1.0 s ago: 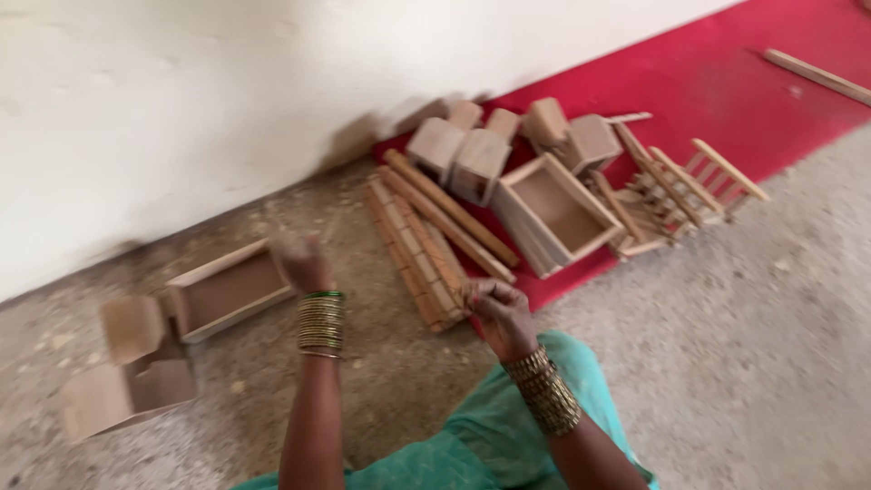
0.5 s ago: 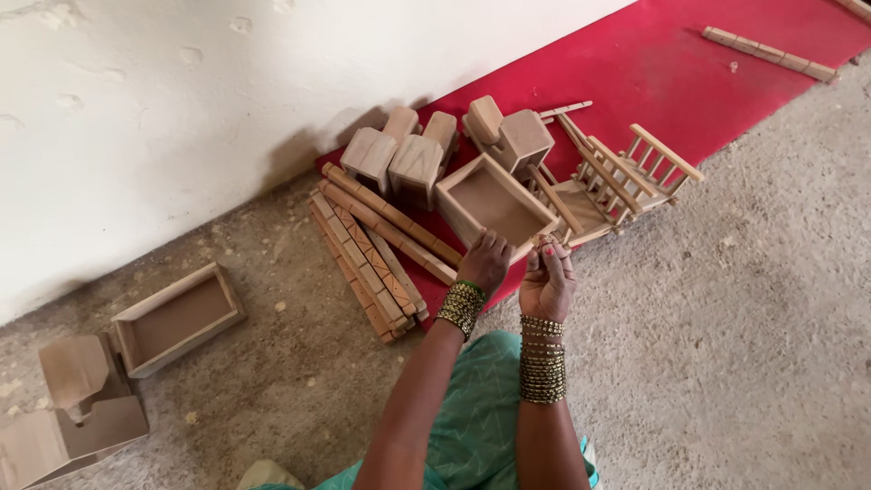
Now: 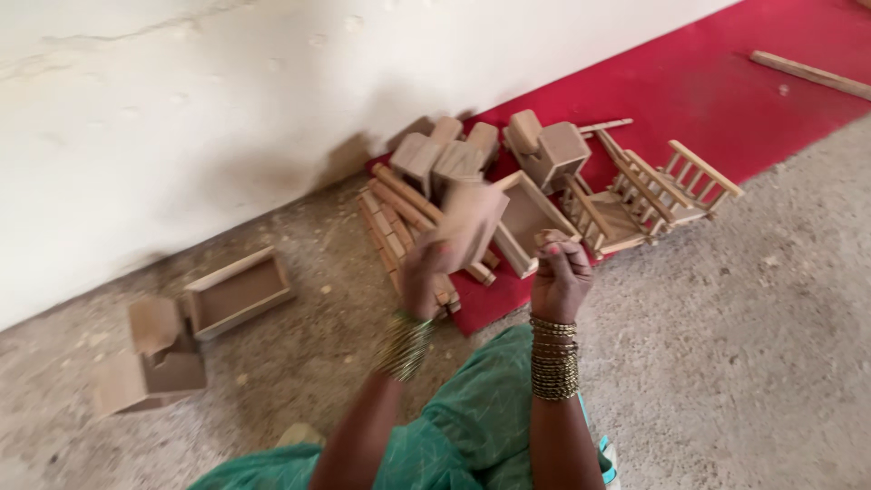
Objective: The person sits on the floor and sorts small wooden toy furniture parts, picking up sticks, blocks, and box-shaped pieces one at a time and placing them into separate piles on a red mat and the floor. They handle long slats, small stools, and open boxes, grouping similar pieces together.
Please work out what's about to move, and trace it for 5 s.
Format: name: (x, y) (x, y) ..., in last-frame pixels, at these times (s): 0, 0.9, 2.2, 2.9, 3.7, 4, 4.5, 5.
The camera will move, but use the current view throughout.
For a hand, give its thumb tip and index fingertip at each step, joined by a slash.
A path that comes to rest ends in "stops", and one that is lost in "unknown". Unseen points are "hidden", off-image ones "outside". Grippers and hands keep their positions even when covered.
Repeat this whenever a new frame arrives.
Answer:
shallow rectangular wooden tray: (467, 227) (334, 337) (320, 347) (333, 338) (333, 367) (323, 352) (328, 350) (360, 337)
small scrap of sandpaper: (543, 240) hidden hidden (412, 249) hidden hidden hidden hidden
left hand: (443, 250)/(446, 238) (291, 360)/(315, 344) (319, 368)/(320, 381) (317, 377)/(324, 382) (293, 358)/(342, 343) (308, 348)/(328, 369) (313, 348)/(329, 373) (340, 326)/(356, 335)
right hand: (553, 246)/(556, 244) (356, 304)/(344, 299) (344, 324)/(335, 324) (422, 249)/(415, 243) (348, 338)/(339, 335) (333, 363)/(329, 362) (366, 305)/(365, 301) (388, 290)/(380, 284)

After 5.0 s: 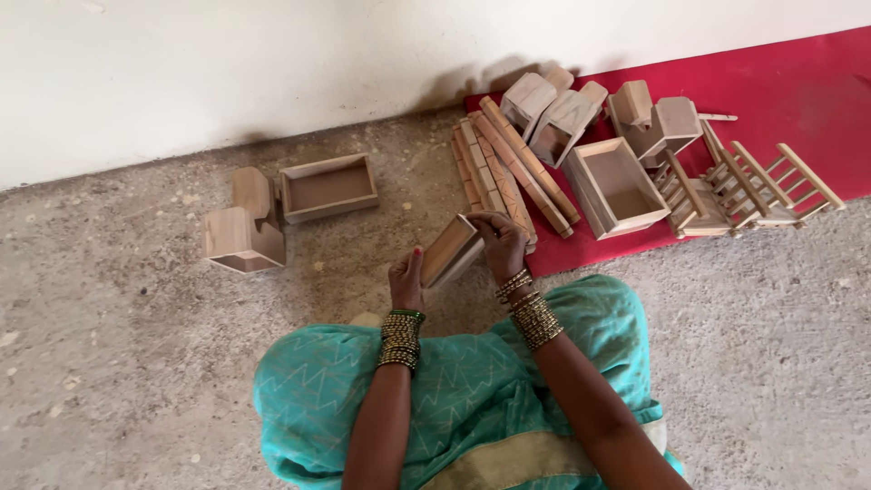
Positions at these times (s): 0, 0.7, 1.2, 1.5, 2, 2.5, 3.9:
shallow rectangular wooden tray: (450, 252) (427, 265) (428, 267) (416, 276) (452, 266) (341, 182) (327, 189)
small scrap of sandpaper: hidden hidden hidden hidden hidden (526, 223) (501, 239)
left hand: (416, 244)/(427, 257) (379, 254)/(387, 246) (413, 246)/(403, 230) (381, 257)/(372, 236) (419, 260)/(408, 240) (296, 201)/(295, 200) (347, 208)/(350, 199)
right hand: (475, 220)/(469, 212) (434, 252)/(431, 248) (449, 261)/(442, 254) (452, 276)/(447, 271) (434, 271)/(436, 261) (527, 222)/(530, 213) (504, 243)/(502, 231)

